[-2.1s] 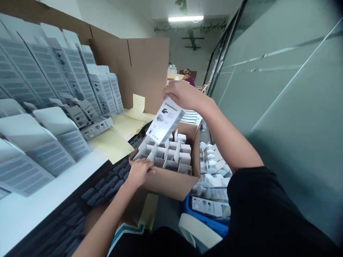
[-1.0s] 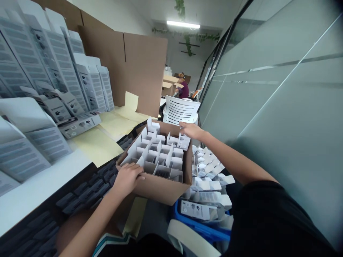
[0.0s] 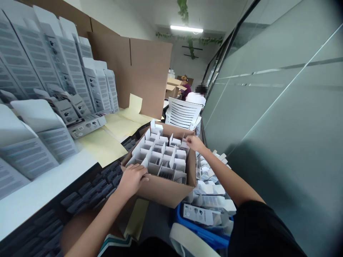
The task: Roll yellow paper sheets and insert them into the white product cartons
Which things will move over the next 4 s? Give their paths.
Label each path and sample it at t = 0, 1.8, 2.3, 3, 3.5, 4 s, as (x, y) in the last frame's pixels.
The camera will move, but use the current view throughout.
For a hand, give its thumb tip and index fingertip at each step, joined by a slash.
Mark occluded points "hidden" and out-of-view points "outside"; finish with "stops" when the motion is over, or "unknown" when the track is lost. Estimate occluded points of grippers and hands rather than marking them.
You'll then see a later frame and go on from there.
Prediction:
white product carton: (8, 173) (8, 173) (8, 173) (8, 173) outside outside
left hand: (146, 176)/(145, 178) outside unknown

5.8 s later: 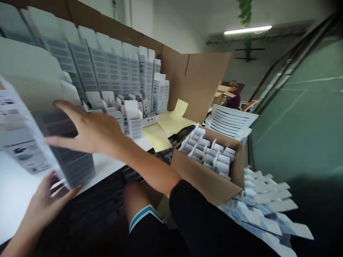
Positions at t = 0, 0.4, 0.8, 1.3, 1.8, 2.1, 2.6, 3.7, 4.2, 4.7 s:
white product carton: hidden (112, 170) (164, 159) (184, 148) (224, 126) (219, 128) (216, 131) (206, 141) hidden hidden
white product carton: (51, 121) (140, 129) (200, 133) (221, 119) (256, 101) (235, 109) (225, 114) (212, 129) (211, 131) (210, 135)
right hand: (47, 136)/(57, 101) (120, 163)/(167, 118) (184, 151)/(211, 123) (205, 136)/(223, 116) (235, 120)/(269, 98) (225, 122)/(251, 103) (218, 124)/(238, 106) (208, 136)/(212, 131) unknown

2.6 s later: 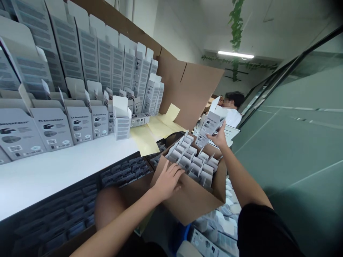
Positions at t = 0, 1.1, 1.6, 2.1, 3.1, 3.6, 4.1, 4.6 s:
white product carton: (203, 140) (192, 149) hidden hidden hidden hidden hidden hidden
white product carton: (212, 125) (199, 137) (198, 140) (197, 144) hidden hidden hidden hidden
yellow paper sheet: (145, 140) (145, 140) (145, 140) (145, 140) (145, 140) (139, 150) (125, 170) outside
left hand: (180, 186)/(185, 171) (176, 185)/(184, 175) (176, 184)/(184, 174) (177, 185)/(184, 173) outside outside outside/(67, 254) outside
right hand: (205, 134)/(224, 119) (195, 144)/(198, 139) unknown

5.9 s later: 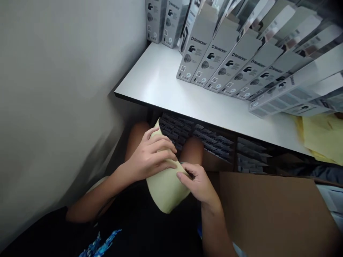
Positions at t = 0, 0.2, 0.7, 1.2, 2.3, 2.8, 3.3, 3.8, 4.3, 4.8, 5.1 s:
yellow paper sheet: (165, 178) (174, 172) (180, 177) (180, 181) (183, 183) (182, 186) (182, 187) (182, 185) (186, 167) (185, 181) (185, 184)
left hand: (176, 163)/(174, 161) (183, 172)/(184, 168) (183, 174)/(181, 175) (184, 176)/(182, 175) (185, 176)/(185, 179) (188, 181)/(186, 180) (187, 178)/(185, 180) (185, 177)/(185, 179) (190, 183)/(187, 178) (187, 178)/(186, 180) (188, 180)/(185, 181)
right hand: (177, 173)/(176, 180) (184, 172)/(183, 182) (186, 175)/(189, 190) (185, 176)/(190, 191) (188, 181)/(192, 195) (189, 182)/(190, 194) (188, 182)/(190, 194) (188, 181)/(188, 193) (190, 183)/(185, 190) (188, 184)/(187, 194) (188, 182)/(190, 195)

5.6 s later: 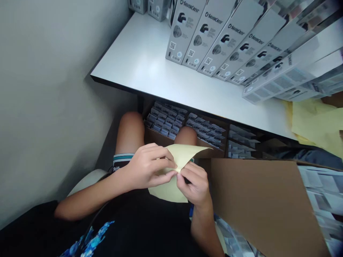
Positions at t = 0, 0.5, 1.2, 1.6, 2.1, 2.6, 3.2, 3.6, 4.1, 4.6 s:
yellow paper sheet: (174, 171) (177, 168) (174, 160) (166, 162) (171, 157) (171, 173) stops
left hand: (177, 170)/(175, 168) (177, 168)/(178, 167) (178, 175)/(180, 156) (166, 149)/(160, 116) (167, 149)/(166, 130) (179, 170)/(179, 167) (177, 171)/(178, 171) (176, 167)/(176, 171) (176, 171)/(177, 171) (172, 165)/(175, 170)
right hand: (177, 171)/(177, 182) (179, 169)/(178, 180) (180, 173)/(177, 182) (183, 170)/(180, 175) (186, 167)/(181, 173) (182, 168)/(178, 175) (180, 170)/(176, 176) (180, 171)/(176, 175) (179, 172)/(175, 177) (177, 168)/(174, 175)

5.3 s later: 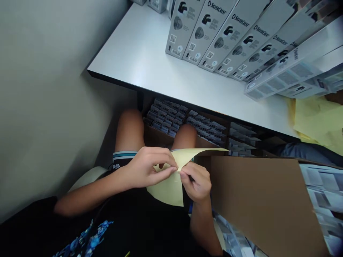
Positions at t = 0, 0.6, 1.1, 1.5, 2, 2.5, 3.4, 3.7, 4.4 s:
yellow paper sheet: (173, 175) (249, 129) (241, 114) (230, 107) (235, 107) stops
white product carton: (182, 21) (182, 21) (182, 21) (182, 21) (182, 21) (182, 21) (179, 18) (162, 3) (164, 112)
left hand: (175, 169)/(177, 171) (151, 128)/(149, 142) unknown
right hand: (179, 170)/(176, 175) outside/(316, 137) (258, 121)/(248, 125) (233, 117)/(224, 120) (230, 120)/(213, 125) (195, 137)/(189, 139) unknown

